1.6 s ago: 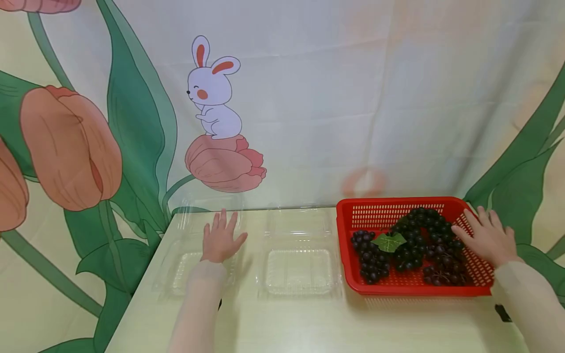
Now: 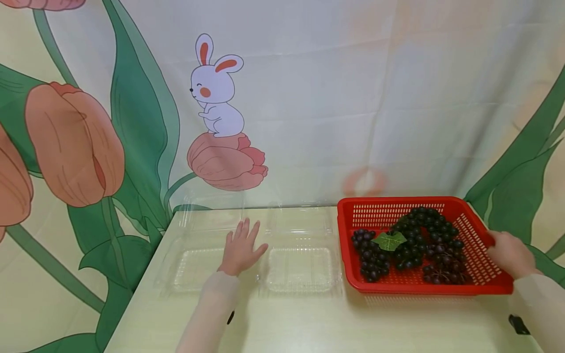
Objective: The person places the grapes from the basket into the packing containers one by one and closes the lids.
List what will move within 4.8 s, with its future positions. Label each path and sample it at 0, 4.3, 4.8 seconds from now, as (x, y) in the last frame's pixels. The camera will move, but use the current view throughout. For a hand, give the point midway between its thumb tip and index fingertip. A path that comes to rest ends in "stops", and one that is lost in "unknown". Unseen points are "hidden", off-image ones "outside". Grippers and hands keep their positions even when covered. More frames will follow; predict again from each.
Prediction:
left hand: (259, 226) (365, 228) (367, 228)

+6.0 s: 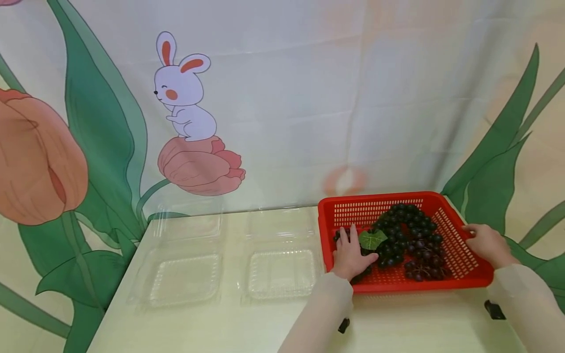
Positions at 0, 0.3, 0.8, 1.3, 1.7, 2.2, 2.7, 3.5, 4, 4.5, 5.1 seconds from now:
left hand: (349, 231) (350, 233) (350, 236) (351, 239) (352, 243) (351, 247) (348, 245) (349, 247) (350, 247) (351, 245) (351, 237)

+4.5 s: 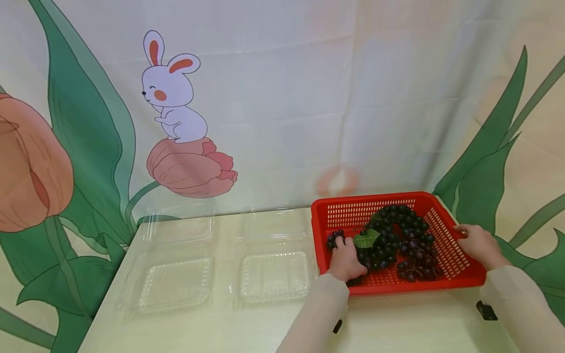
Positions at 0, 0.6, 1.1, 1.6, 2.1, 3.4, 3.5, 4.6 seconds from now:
dark purple grape bunch: (347, 256) (348, 254) (349, 253) (351, 251) (354, 249) (358, 241) (357, 239) (342, 230)
left hand: (345, 246) (345, 239) (345, 239) (347, 237) (347, 236) (344, 225) (344, 224) (327, 217)

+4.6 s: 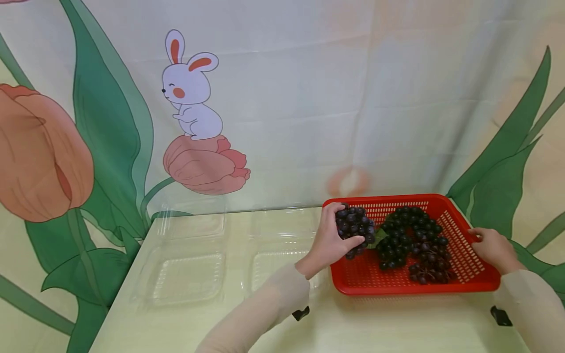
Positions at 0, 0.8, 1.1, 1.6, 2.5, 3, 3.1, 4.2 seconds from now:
dark purple grape bunch: (355, 229) (322, 234) (313, 238) (308, 248) (308, 258) (308, 263) stops
left hand: (340, 216) (313, 222) (304, 226) (300, 236) (301, 246) (301, 249) stops

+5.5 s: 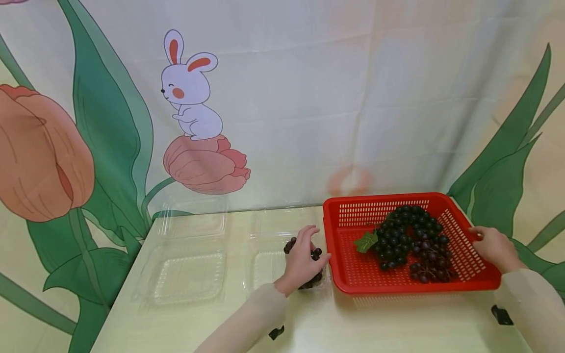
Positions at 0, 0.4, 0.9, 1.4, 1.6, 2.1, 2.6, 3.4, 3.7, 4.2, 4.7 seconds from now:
left hand: (314, 234) (329, 230) (348, 229) (359, 230) (363, 231) (367, 233) (373, 236) (373, 243) (371, 245) (371, 249) (370, 253)

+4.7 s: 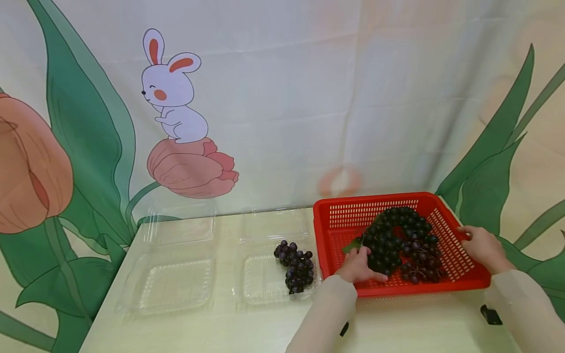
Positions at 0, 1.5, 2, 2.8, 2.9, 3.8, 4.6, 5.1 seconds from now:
dark green grape bunch with leaf: (381, 250) (381, 253) (380, 254) (373, 257) stops
left hand: (361, 254) (354, 239) (351, 235) (343, 232) (346, 232) (360, 238) (360, 242) (358, 243)

